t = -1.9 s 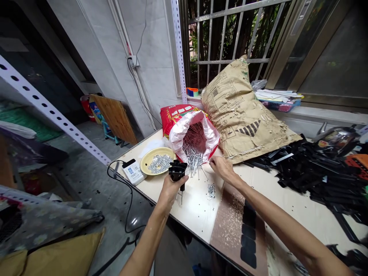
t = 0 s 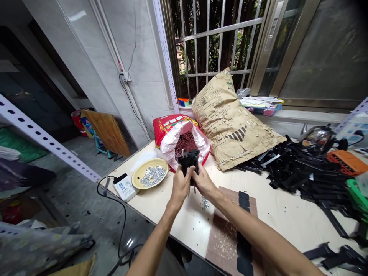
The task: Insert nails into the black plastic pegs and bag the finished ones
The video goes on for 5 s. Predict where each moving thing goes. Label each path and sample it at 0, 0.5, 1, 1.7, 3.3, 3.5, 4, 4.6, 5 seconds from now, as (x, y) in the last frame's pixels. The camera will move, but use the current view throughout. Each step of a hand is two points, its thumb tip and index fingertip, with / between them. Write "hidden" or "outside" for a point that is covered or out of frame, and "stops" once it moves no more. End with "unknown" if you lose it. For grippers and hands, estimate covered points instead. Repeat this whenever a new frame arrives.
bunch of black plastic pegs with nails: (189, 162) (194, 160) (195, 159) (208, 156) (245, 177) stops
left hand: (194, 165)/(190, 162) (191, 162)/(193, 159) (197, 167)/(196, 160) (218, 161)/(213, 154) (261, 233)/(276, 226) (206, 201)/(207, 200) (208, 203)/(208, 204) (224, 203)/(221, 202) (225, 203)/(222, 202)
right hand: (188, 167)/(188, 159) (190, 169)/(192, 154) (197, 165)/(195, 157) (207, 175)/(204, 158) (256, 193)/(250, 190) (257, 195)/(252, 193) (240, 204)/(235, 203) (232, 207)/(228, 205) (233, 208)/(231, 208)

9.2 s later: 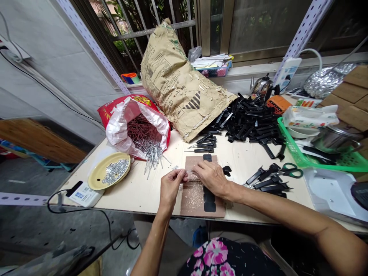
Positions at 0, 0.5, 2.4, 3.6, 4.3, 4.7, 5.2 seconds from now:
black plastic peg with nail: (225, 171) (225, 173) (239, 174) (244, 159) stops
black plastic peg with nail: hidden hidden hidden hidden (211, 158) (212, 168) (219, 168)
left hand: (186, 171)/(187, 172) (186, 171)/(187, 173) (198, 177)/(198, 166) (166, 175)/(167, 173) (174, 179)/(175, 179) (177, 175)/(177, 174) (182, 172)/(182, 172)
right hand: (195, 172)/(196, 173) (194, 174)/(193, 173) (216, 180)/(217, 183) (190, 149)/(192, 151) (195, 162)/(192, 162) (187, 174)/(184, 173) (190, 174)/(192, 175)

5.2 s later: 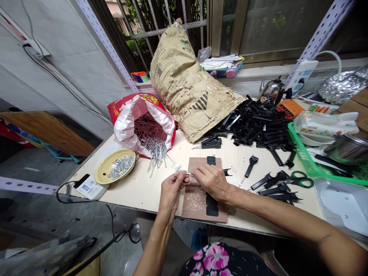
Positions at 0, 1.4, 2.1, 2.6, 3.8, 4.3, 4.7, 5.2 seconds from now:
black plastic peg with nail: (225, 172) hidden (265, 168) (254, 167) stops
black plastic peg with nail: hidden hidden hidden hidden (224, 166) (228, 168) (229, 170) (232, 169)
left hand: (186, 173)/(186, 173) (199, 182)/(199, 171) (200, 182)/(200, 170) (180, 177)/(180, 169) (186, 163)/(183, 163) (187, 162)/(186, 163) (191, 162)/(188, 160) (194, 163)/(193, 162)
right hand: (194, 175)/(196, 177) (219, 175)/(218, 180) (236, 180)/(237, 183) (200, 144)/(200, 146) (194, 165)/(189, 164) (196, 165)/(194, 166) (199, 165)/(197, 165) (202, 165)/(202, 167)

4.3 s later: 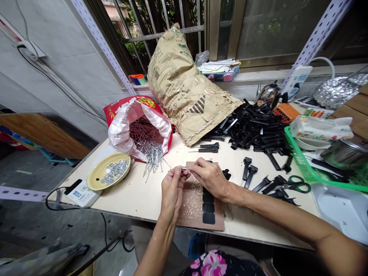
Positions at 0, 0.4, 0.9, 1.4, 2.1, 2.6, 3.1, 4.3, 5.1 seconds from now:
black plastic peg with nail: (225, 174) (226, 176) (229, 175) (229, 176) (232, 181) hidden hidden hidden (256, 177)
left hand: (183, 168)/(182, 168) (187, 168)/(184, 165) (191, 169)/(190, 168) (190, 170)/(189, 168) (194, 171)/(194, 170) (195, 184)/(195, 172) (195, 184)/(195, 172) (169, 179)/(172, 178) (172, 186)/(175, 186)
right hand: (193, 171)/(190, 171) (196, 171)/(194, 170) (198, 171)/(198, 172) (198, 172)/(198, 173) (201, 172)/(200, 174) (216, 173)/(216, 177) unknown

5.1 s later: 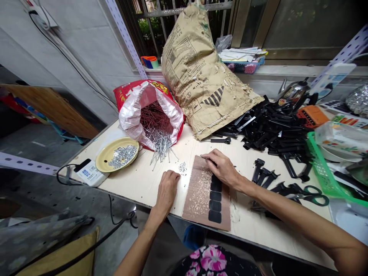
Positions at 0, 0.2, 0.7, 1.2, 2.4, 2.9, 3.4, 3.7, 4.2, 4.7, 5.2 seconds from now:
black plastic peg with nail: (231, 167) (232, 174) (231, 181) (232, 185) (249, 179) (247, 178) (249, 181) (248, 181) (245, 185) (246, 178) (246, 172)
left hand: (179, 178)/(182, 178) (179, 176)/(180, 176) (186, 175)/(185, 173) (189, 174)/(189, 169) (201, 163)/(201, 165) (205, 167)/(203, 166) (204, 167)/(202, 166) (205, 169)/(204, 167) (205, 169)/(203, 170) (205, 170)/(204, 170) (206, 172)/(204, 172)
right hand: (209, 161)/(201, 156) (203, 170)/(197, 167) (197, 178)/(190, 174) (199, 178)/(193, 175) (218, 168)/(212, 164) (213, 170)/(208, 167) (213, 171)/(212, 173) (213, 172)/(211, 173) (211, 172)/(210, 174) (211, 173)/(210, 177) (213, 172)/(211, 172)

